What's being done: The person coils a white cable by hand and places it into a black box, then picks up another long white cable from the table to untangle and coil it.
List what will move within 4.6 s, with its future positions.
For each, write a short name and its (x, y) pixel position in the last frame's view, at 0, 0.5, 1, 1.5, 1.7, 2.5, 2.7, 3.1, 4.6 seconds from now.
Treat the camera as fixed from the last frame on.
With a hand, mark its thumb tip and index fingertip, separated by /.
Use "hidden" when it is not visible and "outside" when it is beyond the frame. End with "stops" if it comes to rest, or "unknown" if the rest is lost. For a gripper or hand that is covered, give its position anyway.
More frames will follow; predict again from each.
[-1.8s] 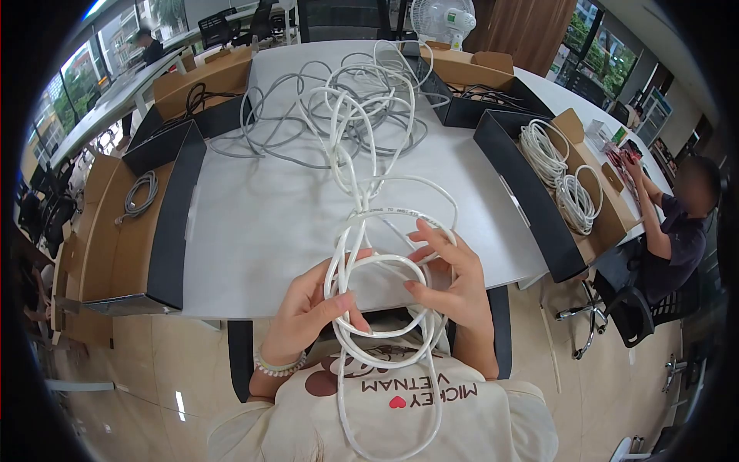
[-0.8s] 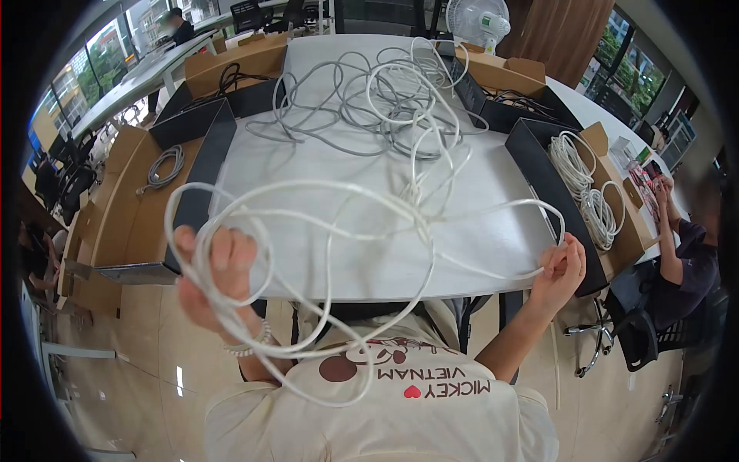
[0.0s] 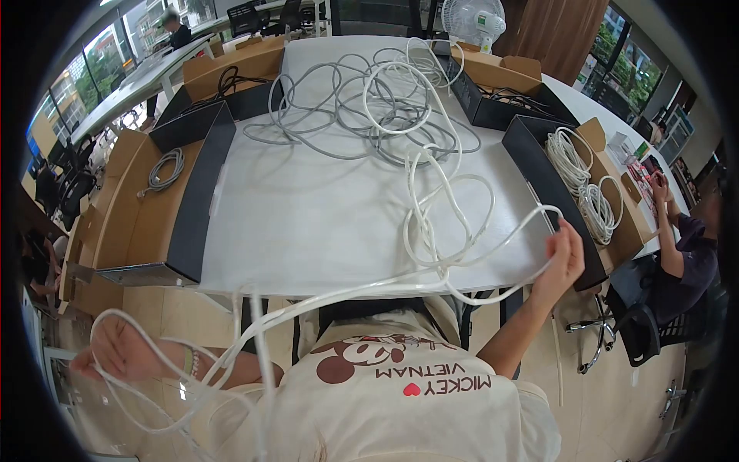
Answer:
long white cable: (393, 271) (382, 261) (377, 259) (357, 260) (321, 240) (250, 107) (268, 106) (271, 99) (351, 134)
left hand: (154, 358)/(163, 325) (303, 268)/(356, 249) (381, 350)/(351, 205) (351, 308)/(311, 183) (316, 218)/(312, 104) outside unknown
right hand: (567, 233)/(564, 222) (475, 278)/(502, 244) (379, 341)/(385, 317) (382, 357)/(400, 330) (423, 253)/(437, 223) (414, 79)/(408, 68) (403, 121)/(400, 105) (408, 81)/(412, 76) (605, 10)/(597, 11)

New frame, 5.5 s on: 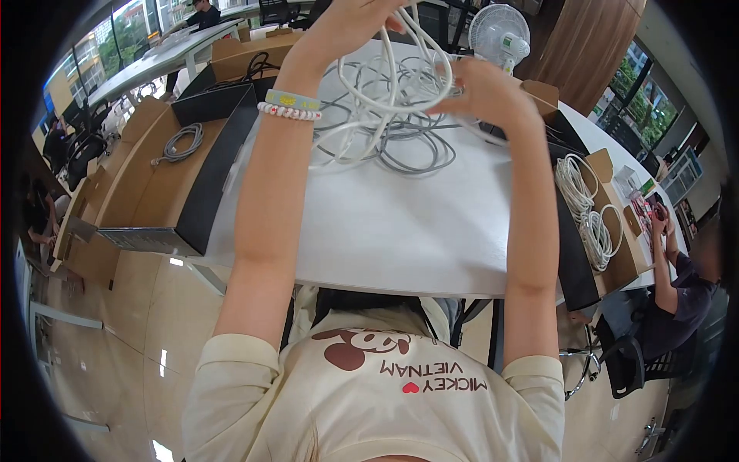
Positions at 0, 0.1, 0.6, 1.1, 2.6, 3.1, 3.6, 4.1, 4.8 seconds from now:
long white cable: (387, 92) (392, 81) (410, 75) (359, 64) (377, 104) (375, 100) (376, 95) (403, 104) (445, 164)
left hand: outside (419, 2)/outside (404, 72)/(401, 62) (350, 9)/(340, 22) outside outside outside outside (500, 57)/(499, 81)
right hand: (433, 93)/(445, 65) (430, 106)/(438, 81) (604, 60)/(583, 58) (602, 67)/(584, 64) (536, 52)/(542, 32) (441, 96)/(434, 45) (581, 31)/(559, 22) (635, 62)/(619, 49) (592, 28)/(563, 13)

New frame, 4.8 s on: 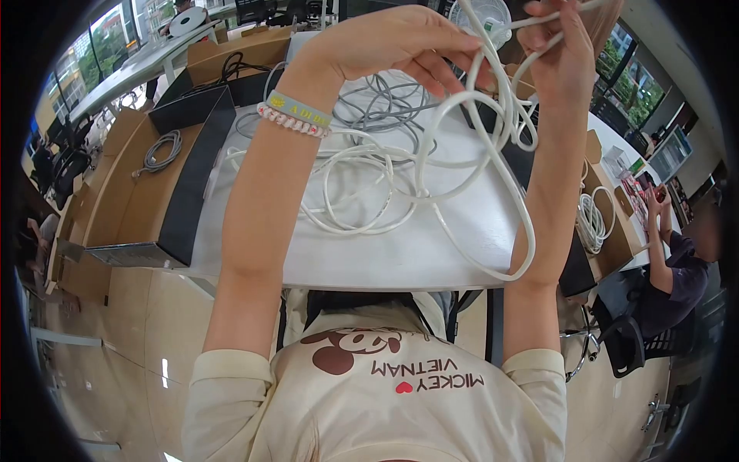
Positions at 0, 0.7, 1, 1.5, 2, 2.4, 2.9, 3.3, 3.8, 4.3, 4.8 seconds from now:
long white cable: (427, 156) (393, 151) (380, 140) (380, 137) (388, 138) (403, 123) (405, 133) (383, 143) (403, 127) (392, 135) (409, 131)
left hand: (481, 40)/(481, 65) outside (412, 24)/(392, 47) (441, 17)/(432, 31) outside/(435, 16) outside outside outside outside outside/(454, 54) (482, 54)/(449, 56)
right hand: (579, 8)/outside (422, 94)/(434, 101) (420, 84)/(421, 72) (415, 62)/(411, 25) (429, 50)/(405, 56) (506, 43)/(495, 37) (535, 24)/(520, 6) (348, 104)/(341, 85) (507, 22)/(495, 7) (495, 28)/(476, 3) (489, 26)/outside

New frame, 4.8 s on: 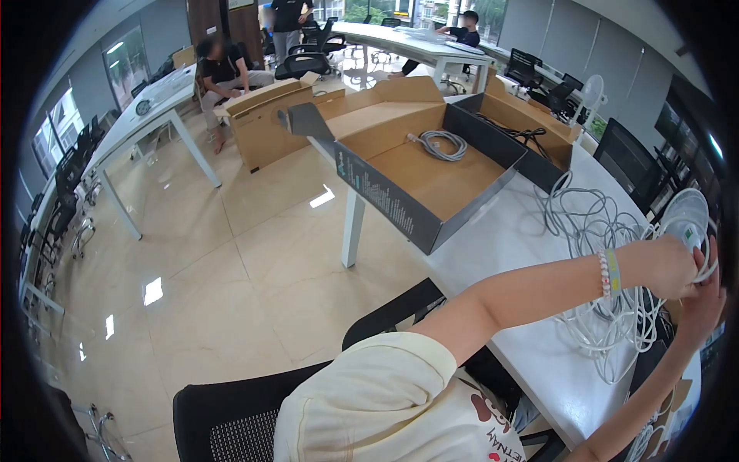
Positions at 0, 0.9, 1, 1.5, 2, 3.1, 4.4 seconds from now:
long white cable: (624, 306) (632, 321) stops
left hand: (687, 295)/(674, 280) (709, 243)/(692, 272) (708, 247)/(689, 273) (696, 275)/(690, 249) (674, 322)/(667, 308) (688, 256)/(677, 243) (674, 322)/(660, 309)
right hand: (698, 272)/(705, 243) (680, 262)/(673, 265) (670, 260)/(665, 263) (718, 265)/(699, 252) (712, 270)/(704, 275) (695, 255)/(672, 243) (696, 267)/(697, 275)

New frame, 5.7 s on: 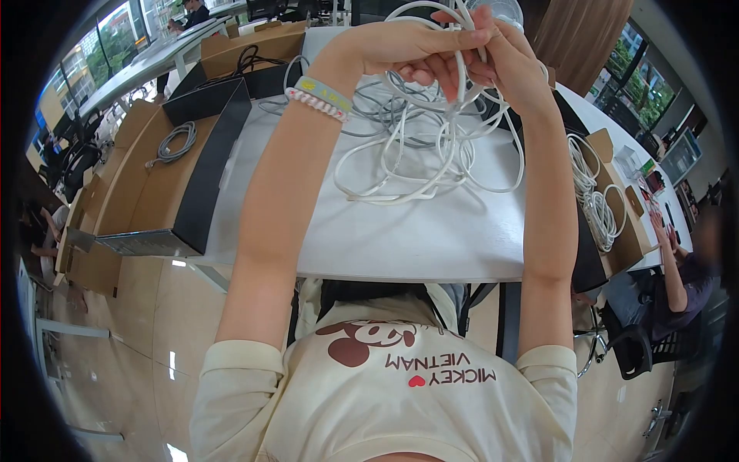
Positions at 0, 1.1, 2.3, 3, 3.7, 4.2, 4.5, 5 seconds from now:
long white cable: (450, 115) (439, 123) (434, 114) (428, 100) (418, 102) (403, 111) (421, 110) (446, 143)
left hand: (490, 38)/(459, 84) outside outside outside outside outside/(362, 8) outside (544, 59)/(507, 25)
right hand: (480, 13)/(441, 19) (424, 51)/(438, 40) (416, 62)/(436, 63) (430, 72)/(454, 81) (425, 63)/(436, 65) (393, 92)/(397, 80) outside (566, 8)/outside

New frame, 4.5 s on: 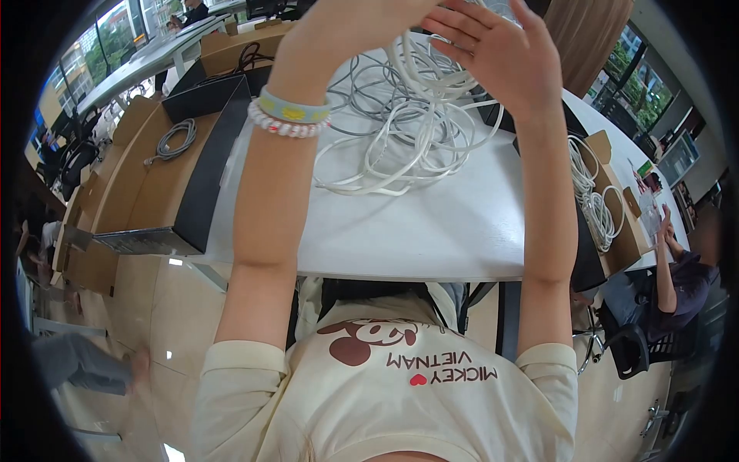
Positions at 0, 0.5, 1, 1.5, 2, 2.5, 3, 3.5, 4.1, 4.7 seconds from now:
long white cable: (427, 110) (451, 144) (456, 115) (453, 100) (436, 90) (427, 83) (427, 80) (416, 83) (410, 99) (402, 87)
left hand: outside (549, 63)/(514, 28) outside/(488, 64) outside/(475, 21) outside outside outside/(469, 4) (447, 29)/(420, 37) (459, 28)/(443, 32) outside
right hand: outside (571, 13)/(549, 1) (529, 18)/(500, 0) (494, 18)/(507, 50) (448, 55)/(453, 62) (432, 56)/(434, 58) (483, 24)/(511, 56) (494, 23)/(524, 58) (421, 51)/(428, 63) (434, 44)/(424, 45)

